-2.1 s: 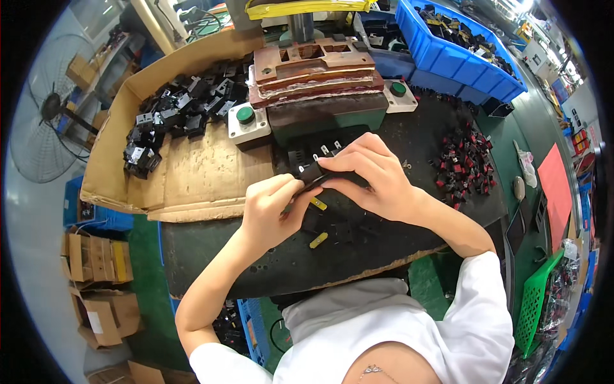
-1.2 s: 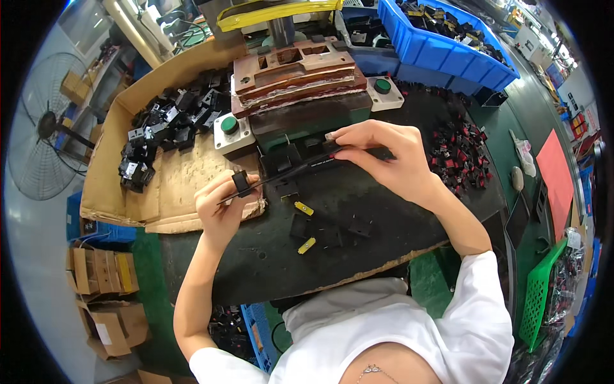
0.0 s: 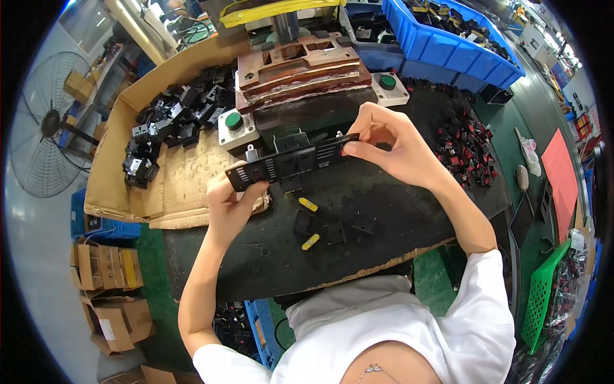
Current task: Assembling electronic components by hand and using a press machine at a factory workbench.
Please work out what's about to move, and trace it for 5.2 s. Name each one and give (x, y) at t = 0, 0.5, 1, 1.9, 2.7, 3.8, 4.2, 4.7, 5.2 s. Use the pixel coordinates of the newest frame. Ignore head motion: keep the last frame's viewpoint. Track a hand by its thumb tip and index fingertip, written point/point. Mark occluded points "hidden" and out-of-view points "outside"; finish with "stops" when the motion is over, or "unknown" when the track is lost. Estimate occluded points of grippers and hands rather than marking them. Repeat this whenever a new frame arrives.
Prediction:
black socket panel with red switch: (293, 161) (294, 155) (295, 168) (291, 171) (226, 177) hidden hidden hidden hidden
black slotted faceplate: hidden hidden hidden hidden hidden (314, 149) (281, 53) (299, 55) (296, 54)
black square power socket: hidden hidden hidden hidden hidden hidden (160, 121) (168, 98) (265, 50)
left hand: (262, 184)/(261, 178) (207, 166)/(233, 167) (247, 163)/(250, 160) (266, 182)/(251, 166) (256, 192)/(273, 183) (154, 146)/(153, 129) (163, 127)/(155, 114) (155, 107)/(158, 97) (263, 54)/(261, 33)
right hand: (347, 150)/(357, 142) (348, 140)/(343, 145) (343, 152)/(349, 149) (338, 156)/(344, 153) (313, 140)/(310, 141) (338, 143)/(327, 132) (314, 62)/(294, 47) (345, 72)/(340, 52) (450, 84)/(448, 84)

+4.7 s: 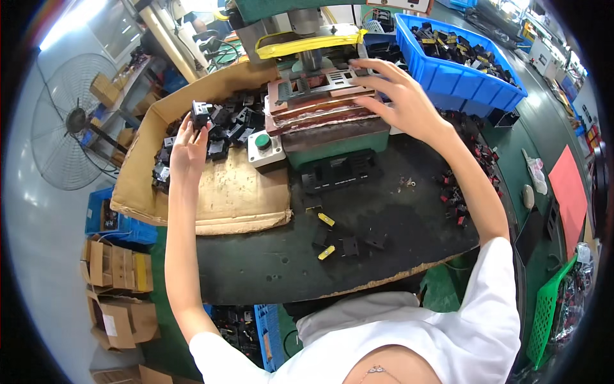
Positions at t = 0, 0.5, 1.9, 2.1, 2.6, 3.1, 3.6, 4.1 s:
black square power socket: (201, 115) (291, 79) (316, 81) stops
red rocker switch: hidden hidden (431, 113) (420, 112) (419, 119) (380, 96) (349, 73) (348, 72)
black USB module with yellow face: (376, 240) (376, 240) (376, 240) (372, 228) (361, 200) (285, 103) (288, 81) (290, 81)
left hand: (188, 122)/(190, 113) (290, 84)/(288, 63) (364, 149)/(349, 134) (385, 260)/(370, 235) (355, 217)/(368, 189) (287, 109)/(287, 93) (296, 87)/(287, 74) (294, 87)/(286, 76)
right hand: (361, 102)/(357, 84) (457, 109)/(455, 110) (435, 115)/(422, 108) (426, 116)/(417, 105) (418, 134)/(415, 111) (381, 106)/(392, 98) (352, 76)/(354, 68) (348, 75)/(353, 69)

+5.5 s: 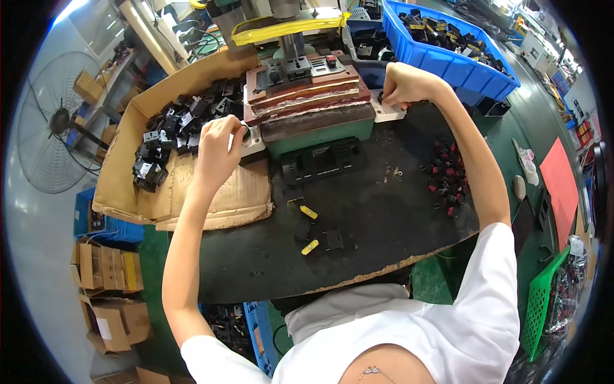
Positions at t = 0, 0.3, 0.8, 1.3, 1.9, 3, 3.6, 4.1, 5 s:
black slotted faceplate: (299, 71) (299, 71) hidden hidden (304, 69) (295, 172) (302, 168) (305, 171) (302, 162)
black square power socket: (297, 67) (297, 67) hidden hidden (301, 67) (286, 164) (300, 165) (304, 167) (302, 160)
red rocker switch: (331, 61) (331, 61) hidden hidden (334, 61) (339, 157) (348, 159) (352, 160) (351, 155)
black USB module with yellow face: (273, 74) (273, 74) hidden hidden hidden (250, 176) (266, 171) (269, 175) (266, 161)
left hand: (243, 127)/(236, 129) (241, 127)/(235, 129) (240, 126)/(236, 127) (238, 125)/(233, 127) (299, 84)/(288, 55) (268, 177)/(265, 170) (289, 188)/(249, 130) (266, 165)/(258, 144) (277, 177)/(258, 161)
right hand: (390, 104)/(397, 104) (390, 103)/(397, 104) (391, 103)/(397, 105) (389, 104)/(398, 104) (391, 103)/(396, 103) (344, 168)/(343, 150) (352, 145)/(351, 150) (353, 144)/(354, 150) (357, 143)/(360, 143)

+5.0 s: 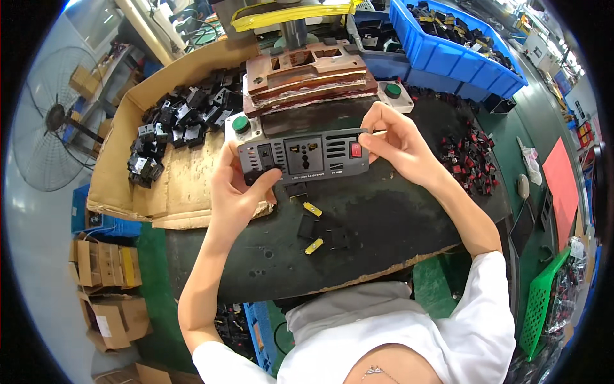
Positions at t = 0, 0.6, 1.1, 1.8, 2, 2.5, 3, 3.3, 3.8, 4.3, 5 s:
black slotted faceplate: (304, 157) (283, 166) (66, 292) hidden hidden hidden hidden hidden hidden hidden hidden
black slotted faceplate: hidden hidden (320, 157) (320, 154) (316, 129) (289, 64) (301, 61) stops
black square power socket: (304, 156) (283, 164) (70, 297) hidden hidden hidden hidden hidden hidden hidden hidden
black square power socket: hidden hidden hidden (140, 169) (141, 162) (131, 154) (141, 167) (179, 129) (286, 57) (290, 59) (294, 57)
red rocker switch: (355, 150) (337, 159) (34, 284) hidden hidden hidden hidden hidden hidden hidden hidden
black USB module with yellow face: (266, 156) (242, 166) hidden hidden hidden hidden hidden hidden hidden hidden hidden
left hand: (277, 173)/(257, 156) (297, 175)/(309, 178) (61, 279)/(59, 226) (151, 169)/(135, 163) (147, 167)/(133, 163) (116, 157)/(123, 151) (135, 153)/(135, 151) (191, 133)/(170, 119) (282, 71)/(276, 46) (286, 65)/(288, 45) (294, 69)/(292, 52)
right hand: (362, 137)/(365, 137) (353, 142)/(347, 144) (345, 161)/(343, 156) (346, 156)/(342, 146) (348, 135)/(337, 126) (308, 67)/(308, 60) (385, 65)/(376, 63) (450, 94)/(449, 94) (445, 103)/(439, 92) (443, 103)/(443, 98) (433, 101)/(432, 91)

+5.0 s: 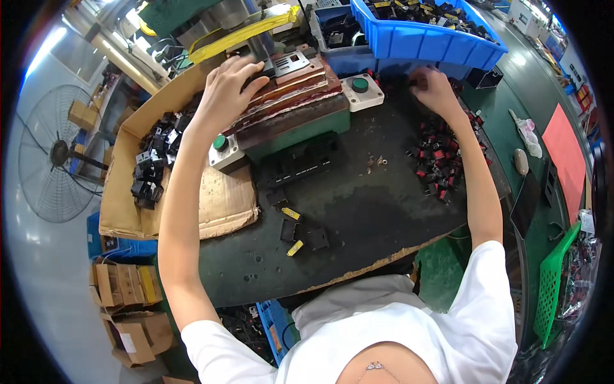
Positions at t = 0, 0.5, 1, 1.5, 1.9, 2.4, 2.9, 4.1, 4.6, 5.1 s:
red rocker switch: (414, 84) (392, 89) (351, 98) (305, 49) (301, 52) (298, 52) (301, 52) (300, 55) (300, 55) hidden
black USB module with yellow face: (277, 198) (279, 194) (263, 197) (232, 82) (244, 72) (244, 74) (242, 75) (246, 78) (246, 78) hidden
left hand: (264, 81)/(261, 64) (282, 192)/(256, 197) (274, 203)/(255, 192) (239, 93)/(226, 75) (248, 73)/(241, 66) (249, 74)/(240, 65) (240, 82)/(234, 72) (218, 140)/(219, 139) (221, 139)/(223, 139) (222, 142)/(221, 135)
right hand: (415, 87)/(413, 76) (394, 95)/(392, 84) (354, 107)/(342, 75) (305, 55)/(303, 43) (302, 55)/(303, 48) (301, 56)/(303, 49) (302, 56)/(303, 49) (368, 88)/(367, 82) (374, 91)/(371, 84) (372, 89)/(374, 84)

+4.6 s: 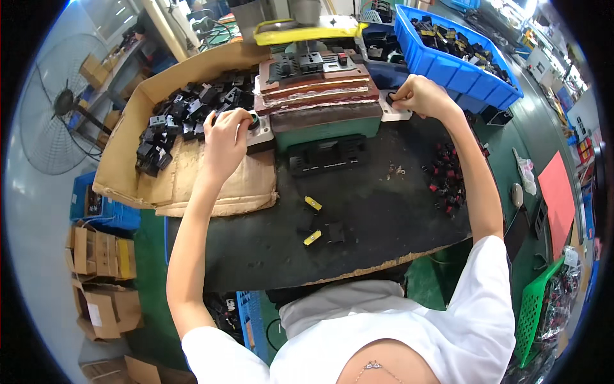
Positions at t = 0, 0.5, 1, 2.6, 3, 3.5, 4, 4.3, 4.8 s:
black slotted faceplate: (312, 65) (309, 65) (306, 66) (313, 180) (315, 159) (302, 148) (302, 151) (306, 152) (307, 153)
black square power socket: (310, 61) (309, 62) (308, 62) hidden (317, 149) (295, 141) stops
red rocker switch: (342, 59) hidden hidden hidden hidden (344, 132) (343, 133) (345, 137) (346, 142)
black USB module with yellow face: (285, 67) hidden hidden (312, 171) (289, 164) (260, 151) stops
left hand: (245, 120)/(248, 121) (247, 123)/(247, 116) (228, 119)/(220, 98) (310, 182)/(297, 179) (294, 178)/(280, 174) (270, 160)/(258, 160) stops
right hand: (398, 107)/(396, 101) (397, 105)/(398, 101) (312, 73)/(308, 57) (324, 185)/(328, 173) (341, 172)/(341, 131) (350, 141)/(345, 122) (348, 145)/(346, 126) (350, 147)/(357, 138) (348, 151)/(362, 146)

